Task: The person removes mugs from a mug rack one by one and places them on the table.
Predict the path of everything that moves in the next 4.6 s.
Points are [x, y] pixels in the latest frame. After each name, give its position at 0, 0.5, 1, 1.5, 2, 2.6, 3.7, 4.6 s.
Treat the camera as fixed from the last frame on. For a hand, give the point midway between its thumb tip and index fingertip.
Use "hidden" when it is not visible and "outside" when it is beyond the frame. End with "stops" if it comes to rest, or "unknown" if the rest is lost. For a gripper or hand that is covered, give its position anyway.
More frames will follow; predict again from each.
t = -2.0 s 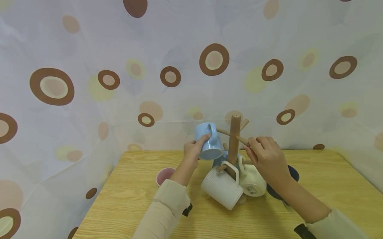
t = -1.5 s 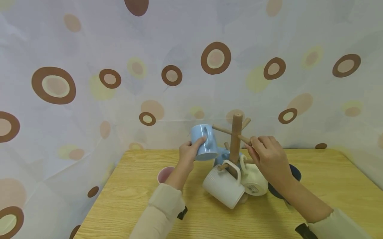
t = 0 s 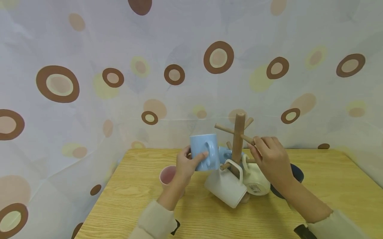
large light blue mug: [205, 152] [208, 158] [213, 161] [216, 162] [218, 164] [221, 167] [238, 179] [262, 187]
left hand: [206, 147] [209, 151] [214, 155] [216, 156] [219, 159] [222, 162] [214, 136] [221, 127]
right hand: [253, 144] [253, 143] [250, 154] [234, 168] [232, 169] [234, 171] [255, 183] [284, 197]

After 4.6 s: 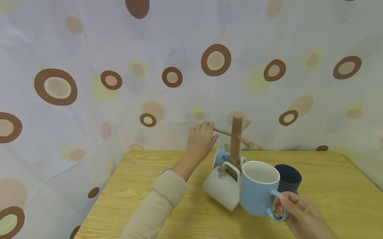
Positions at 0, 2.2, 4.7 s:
large light blue mug: [259, 189] [322, 188] hidden
right hand: [281, 199] [341, 200] unknown

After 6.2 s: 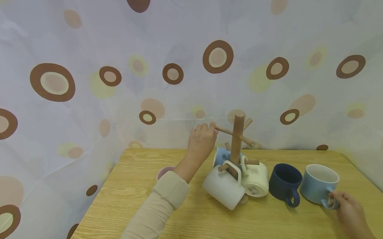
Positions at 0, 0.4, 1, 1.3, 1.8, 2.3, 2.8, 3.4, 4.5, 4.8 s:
left hand: [219, 128] [219, 128] [219, 127] [219, 127] [219, 127] [218, 133] [211, 147] [209, 164] [217, 182] [223, 182]

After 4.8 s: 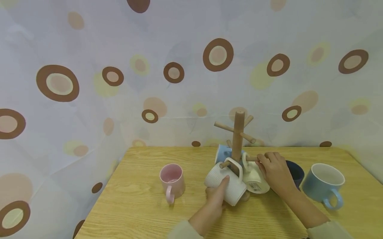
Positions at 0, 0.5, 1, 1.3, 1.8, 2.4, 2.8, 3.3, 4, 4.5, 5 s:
large white ribbed mug: [226, 184] [226, 184] [226, 184] [225, 184] [222, 185] [220, 186] [217, 187] [213, 190] [212, 194] stops
left hand: [224, 179] [223, 176] [225, 174] [223, 174] [220, 175] [218, 176] [216, 177] [211, 179] [210, 183] stops
right hand: [259, 158] [259, 158] [258, 158] [259, 159] [259, 159] [259, 158] [259, 158] [258, 158] [258, 158] [258, 161] [243, 179]

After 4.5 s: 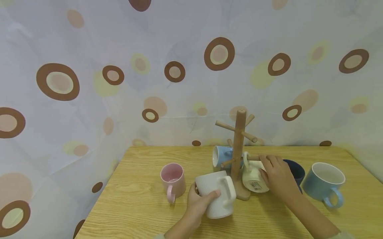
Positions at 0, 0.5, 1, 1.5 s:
large white ribbed mug: [215, 195] [216, 195] [217, 195] [223, 194]
left hand: [212, 183] [214, 182] [216, 182] [222, 182]
right hand: [259, 160] [244, 178] [238, 184] [239, 186]

